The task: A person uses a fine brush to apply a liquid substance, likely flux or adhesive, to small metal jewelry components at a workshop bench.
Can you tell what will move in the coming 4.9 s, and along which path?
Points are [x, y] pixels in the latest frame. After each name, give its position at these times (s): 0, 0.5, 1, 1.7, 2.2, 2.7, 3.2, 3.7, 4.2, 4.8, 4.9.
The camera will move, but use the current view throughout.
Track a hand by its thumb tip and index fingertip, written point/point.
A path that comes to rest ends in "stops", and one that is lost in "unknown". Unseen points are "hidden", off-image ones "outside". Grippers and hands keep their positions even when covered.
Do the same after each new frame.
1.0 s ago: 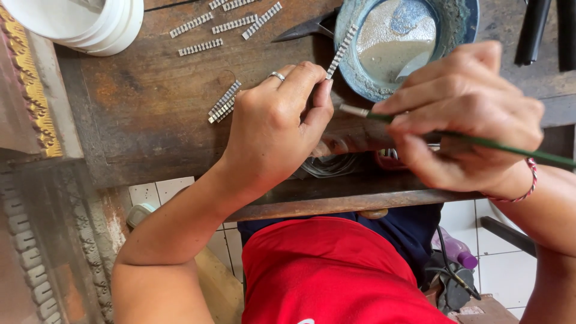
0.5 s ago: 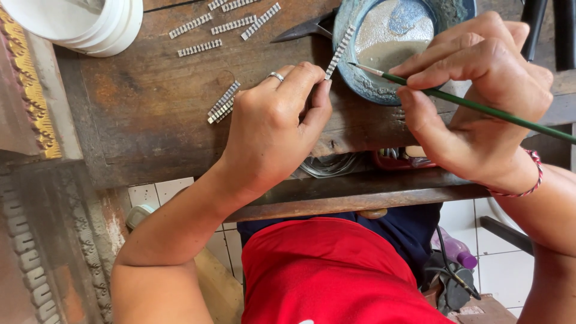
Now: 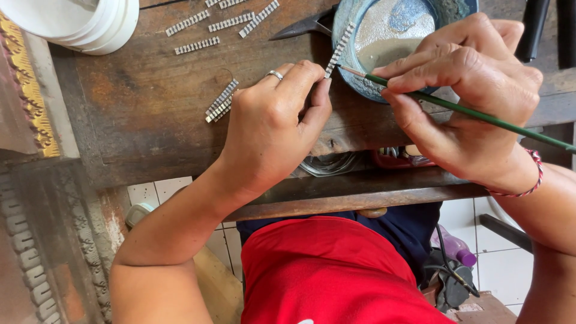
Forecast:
fine green paintbrush: [460, 108] [459, 109] [460, 111] [460, 109] [458, 119] [457, 121] [457, 117] [457, 118] [525, 51] [506, 15] [503, 16]
right hand: [390, 79]/[397, 89] [390, 79]/[393, 89] [390, 78]/[391, 91] [394, 79]/[400, 90] [394, 81]/[393, 97] [389, 86]/[391, 95] [396, 82]/[394, 94] [389, 81]/[398, 95] [470, 40]/[547, 14] [462, 14]/[453, 25] [457, 18]/[450, 28]

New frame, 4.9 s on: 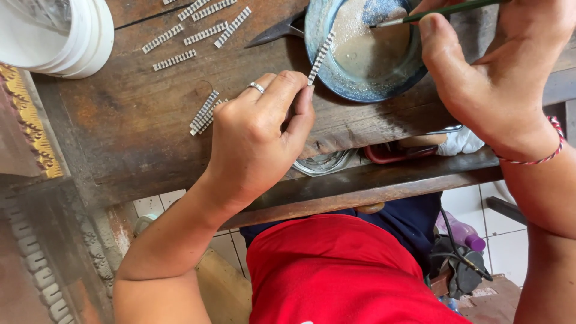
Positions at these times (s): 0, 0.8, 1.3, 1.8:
fine green paintbrush: [475, 3] [460, 82] [451, 83] [450, 84]
right hand: [429, 8]/[424, 20] [392, 61]/[401, 72] [382, 57]/[383, 72] [381, 56]/[382, 73]

